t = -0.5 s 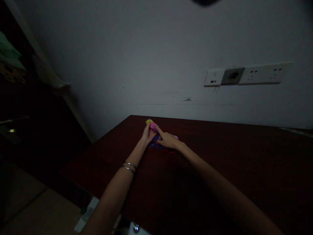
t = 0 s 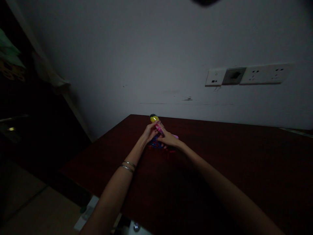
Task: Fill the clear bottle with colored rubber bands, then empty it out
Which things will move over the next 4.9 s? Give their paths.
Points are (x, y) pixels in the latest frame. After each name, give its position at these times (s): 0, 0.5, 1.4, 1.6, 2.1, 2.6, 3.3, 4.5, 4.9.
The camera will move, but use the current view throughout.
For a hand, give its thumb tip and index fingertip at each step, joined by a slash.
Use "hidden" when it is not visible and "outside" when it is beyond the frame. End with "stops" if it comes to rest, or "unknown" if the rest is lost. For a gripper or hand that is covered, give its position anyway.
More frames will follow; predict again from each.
clear plastic bottle: (157, 123) (151, 125) (157, 123) (157, 124) (152, 124) (149, 124) (154, 124) (156, 122) (149, 123)
bunch of colored rubber bands: (157, 134) (155, 135) (157, 138) (157, 140) stops
left hand: (157, 122)/(160, 122) (149, 120)/(152, 122) (158, 122)/(160, 123) (157, 123)/(159, 123) (150, 121)/(153, 124) (150, 121)/(150, 124) (158, 125)/(156, 123) (154, 120)/(155, 121) (148, 120)/(149, 123)
right hand: (157, 140)/(158, 126) (158, 140)/(154, 129) (158, 139)/(157, 123) (161, 137)/(159, 126) (159, 139)/(155, 130) (161, 139)/(158, 135) (164, 141)/(162, 139) (159, 138)/(157, 126) (159, 140)/(155, 130)

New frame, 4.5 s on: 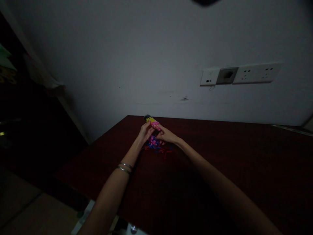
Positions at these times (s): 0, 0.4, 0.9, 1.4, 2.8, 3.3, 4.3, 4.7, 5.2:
clear plastic bottle: (153, 123) (146, 124) (154, 122) (152, 122) (151, 120) (145, 122) (151, 122) stops
left hand: (151, 121)/(152, 121) (145, 121)/(147, 123) (154, 122)/(156, 122) (149, 120)/(152, 120) (149, 120)/(152, 118) (143, 120)/(145, 119) (149, 121)/(152, 121) (145, 121)/(148, 122) (150, 123)/(150, 120)
right hand: (156, 139)/(154, 126) (156, 140)/(152, 130) (155, 139)/(155, 126) (156, 139)/(154, 125) (156, 140)/(154, 125) (158, 139)/(152, 131) (157, 140)/(153, 129) (158, 137)/(153, 132) (162, 133)/(160, 134)

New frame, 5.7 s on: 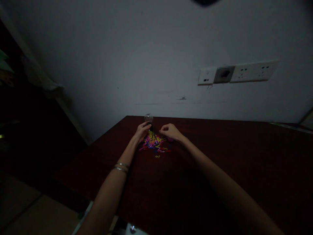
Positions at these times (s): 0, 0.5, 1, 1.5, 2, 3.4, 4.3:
clear plastic bottle: (149, 122) (147, 122) (149, 122) (151, 122) (145, 123) (143, 123) (148, 122)
left hand: (151, 126)/(152, 123) (149, 123)/(150, 122) (149, 121)/(153, 121) (150, 121)/(154, 122) (143, 120)/(147, 122) (143, 121)/(145, 121) (152, 123)/(150, 120)
right hand: (161, 132)/(161, 134) (159, 134)/(158, 135) (156, 139)/(154, 122) (156, 140)/(152, 126) (157, 137)/(151, 130) (157, 140)/(152, 136) (168, 142)/(165, 133)

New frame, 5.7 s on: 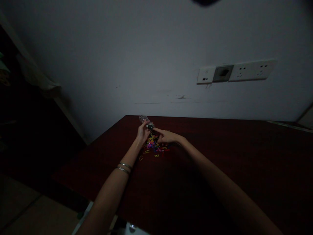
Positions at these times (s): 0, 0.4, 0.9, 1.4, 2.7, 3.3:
pink bottle cap: hidden hidden hidden hidden (169, 134) (162, 125)
left hand: (146, 120)/(149, 121) (143, 119)/(147, 121) (152, 121)/(156, 120) (144, 120)/(146, 120) (149, 122)/(150, 121) (149, 120)/(151, 122)
right hand: (159, 143)/(152, 130) (159, 140)/(152, 132) (159, 140)/(153, 125) (161, 138)/(155, 136) (168, 136)/(166, 133) (161, 128)/(160, 123)

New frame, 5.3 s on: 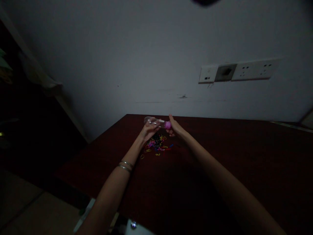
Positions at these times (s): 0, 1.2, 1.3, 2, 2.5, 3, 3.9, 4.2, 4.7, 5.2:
pink bottle cap: (168, 125) (164, 121) (164, 122) (173, 119) (163, 123) (161, 122) stops
bunch of colored rubber bands: (156, 144) (156, 144) (156, 144) (156, 144) (156, 144) (156, 144) (153, 141) (153, 138) (151, 141) (150, 141)
left hand: (156, 126)/(154, 117) (152, 123)/(152, 116) (153, 124)/(152, 116) (157, 125)/(155, 120) (151, 127)/(148, 122) (149, 128)/(150, 124) (151, 142)/(153, 136) (148, 138)/(150, 135) (139, 131)/(137, 129) (137, 128)/(137, 131)
right hand: (169, 115)/(165, 125) (160, 121)/(163, 122) (162, 120)/(163, 125) (172, 117)/(171, 119) (178, 125)/(177, 124) (159, 138)/(160, 128) (153, 144)/(152, 136) (156, 136)/(155, 134) (160, 125)/(163, 127) (159, 125)/(160, 126)

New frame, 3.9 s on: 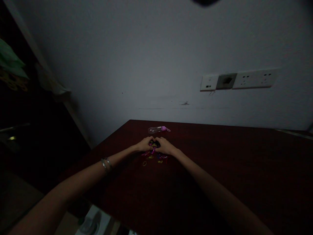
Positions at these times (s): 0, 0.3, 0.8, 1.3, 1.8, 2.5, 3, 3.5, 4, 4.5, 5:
left hand: (153, 149)/(155, 142) (150, 144)/(152, 141) (141, 137)/(139, 135) (140, 134)/(139, 136) (144, 135)/(143, 136) (146, 134)/(146, 133) (146, 154)/(150, 143) (145, 148)/(147, 146) (147, 135)/(145, 139) (138, 147)/(137, 146) (133, 146)/(133, 146)
right hand: (154, 150)/(154, 142) (158, 142)/(157, 140) (162, 132)/(165, 133) (161, 132)/(162, 133) (155, 130)/(157, 133) (158, 135)/(155, 129) (156, 149)/(154, 139) (156, 145)/(152, 143) (160, 129)/(161, 133) (162, 131)/(161, 129) (159, 126)/(158, 127)

